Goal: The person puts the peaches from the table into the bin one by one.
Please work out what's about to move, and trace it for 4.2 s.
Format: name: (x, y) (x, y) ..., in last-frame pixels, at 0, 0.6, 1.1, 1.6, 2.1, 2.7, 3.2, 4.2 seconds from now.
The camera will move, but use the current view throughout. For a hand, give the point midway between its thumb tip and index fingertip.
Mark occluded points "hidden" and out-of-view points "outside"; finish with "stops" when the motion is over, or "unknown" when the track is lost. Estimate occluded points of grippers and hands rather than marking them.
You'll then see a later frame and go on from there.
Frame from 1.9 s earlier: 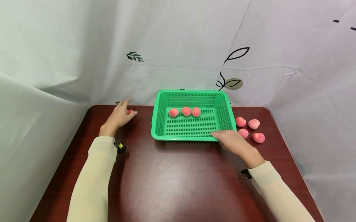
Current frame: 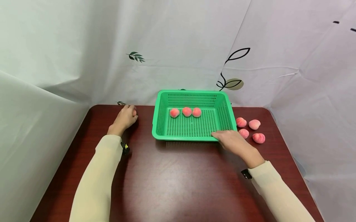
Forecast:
pink peach: (133, 112) (135, 110) (138, 110) (143, 107) (153, 105) (167, 100) (178, 97) hidden
left hand: (132, 112) (135, 110) (136, 110) (143, 106) (153, 104) (168, 104) (178, 103) (199, 101)

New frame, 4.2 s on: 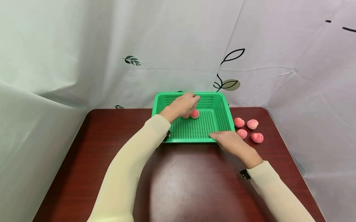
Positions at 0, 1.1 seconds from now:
left hand: (197, 103) (210, 103)

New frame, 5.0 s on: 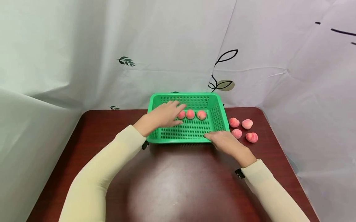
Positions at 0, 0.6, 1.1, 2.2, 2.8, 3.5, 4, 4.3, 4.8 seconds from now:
left hand: (182, 116) (169, 134) (168, 144) (161, 141) stops
right hand: (210, 141) (210, 141) (210, 141) (210, 141) (208, 142) (215, 138) (232, 133) (233, 135) (233, 137)

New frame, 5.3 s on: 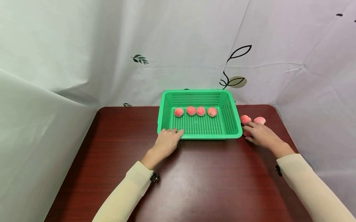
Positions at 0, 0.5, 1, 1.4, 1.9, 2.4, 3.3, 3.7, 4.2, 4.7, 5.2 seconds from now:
pink peach: (248, 132) (247, 133) (247, 133) (247, 133) (252, 125) (246, 118) (218, 113) (203, 111) (191, 111) (185, 113) hidden
right hand: (244, 134) (244, 137) (243, 137) (243, 136) (248, 126) (240, 119) (213, 114) (197, 114) (186, 113) (179, 118) (176, 122)

